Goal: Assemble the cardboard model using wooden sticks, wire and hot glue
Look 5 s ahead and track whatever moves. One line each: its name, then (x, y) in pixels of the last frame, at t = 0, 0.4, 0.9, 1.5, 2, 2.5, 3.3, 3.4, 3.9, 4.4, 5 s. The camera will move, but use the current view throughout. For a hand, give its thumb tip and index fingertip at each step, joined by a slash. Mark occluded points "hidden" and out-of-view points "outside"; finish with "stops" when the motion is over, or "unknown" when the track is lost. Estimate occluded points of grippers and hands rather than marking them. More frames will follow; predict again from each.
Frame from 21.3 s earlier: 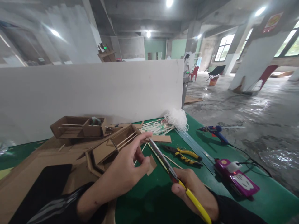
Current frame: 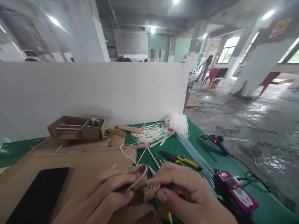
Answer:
cardboard model with sticks and wire: hidden (137, 198) (140, 198) (138, 192) (135, 191) (134, 191) (136, 191) (136, 191) (150, 200) (152, 200) (151, 206)
small layered cardboard block: (151, 192) (149, 186) (146, 176) (142, 168) (138, 165) (138, 164) (139, 165) (140, 166) (151, 186) (152, 183) (153, 194)
right hand: (157, 191)/(145, 187) (160, 187)/(145, 177) (159, 180)/(150, 167) (157, 178)/(147, 160) (151, 187)/(142, 157) (149, 185)/(148, 149) (151, 185)/(150, 155) (151, 185)/(150, 155) (166, 187)/(162, 163) (167, 182)/(163, 163) unknown

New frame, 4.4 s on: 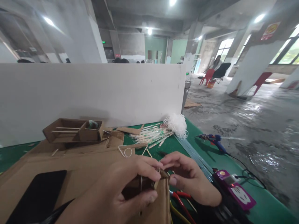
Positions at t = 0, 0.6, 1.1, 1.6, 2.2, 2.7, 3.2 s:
cardboard model with sticks and wire: (153, 202) (152, 208) (139, 207) (135, 212) (122, 207) (127, 216) (140, 213)
small layered cardboard block: (153, 185) (154, 196) (145, 182) (142, 182) (131, 174) (139, 185) (148, 194)
left hand: (148, 190)/(155, 184) (149, 200)/(153, 190) (140, 185)/(147, 177) (134, 185)/(142, 180) (127, 176)/(131, 168) (133, 186)/(137, 179) (142, 193)/(148, 187)

